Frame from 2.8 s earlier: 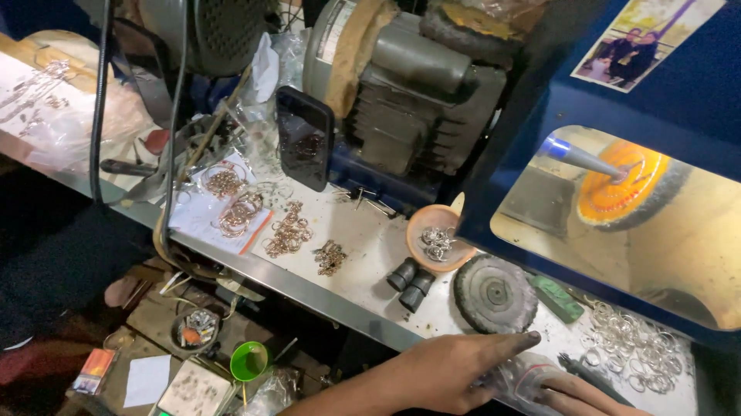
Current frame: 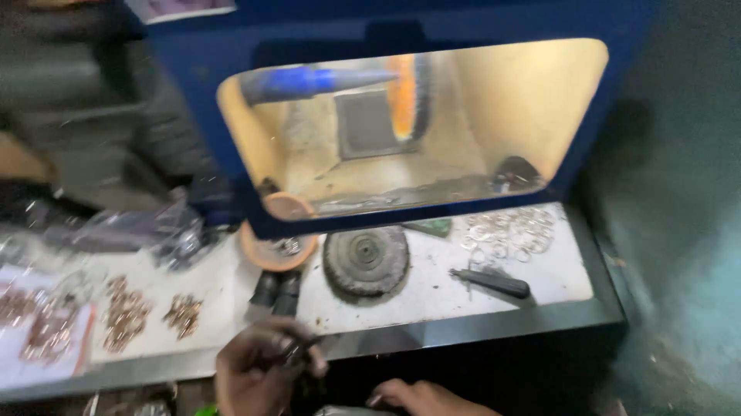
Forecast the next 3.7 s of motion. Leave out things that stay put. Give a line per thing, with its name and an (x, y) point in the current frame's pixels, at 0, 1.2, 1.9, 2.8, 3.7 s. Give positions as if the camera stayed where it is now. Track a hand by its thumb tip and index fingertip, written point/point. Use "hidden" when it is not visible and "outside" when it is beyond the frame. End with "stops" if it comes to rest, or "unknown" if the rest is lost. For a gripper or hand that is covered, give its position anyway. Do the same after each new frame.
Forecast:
gray rotary tool handpiece: (351, 411) (422, 337) (366, 329) (372, 331) (354, 327)
black-handled chuck key: (494, 283) (494, 283) (488, 281) (345, 294) (334, 305)
small round brush bit: (296, 349) (344, 291) (343, 282) (350, 278) (342, 271)
left hand: (299, 364)/(290, 349) (347, 293)/(333, 288) (357, 299)/(378, 305) (337, 276)/(379, 291) (341, 286)/(369, 289)
right hand: outside/(383, 395) (428, 359)/(431, 315) (502, 311)/(506, 272) (398, 302)/(376, 288) (387, 317)/(385, 292)

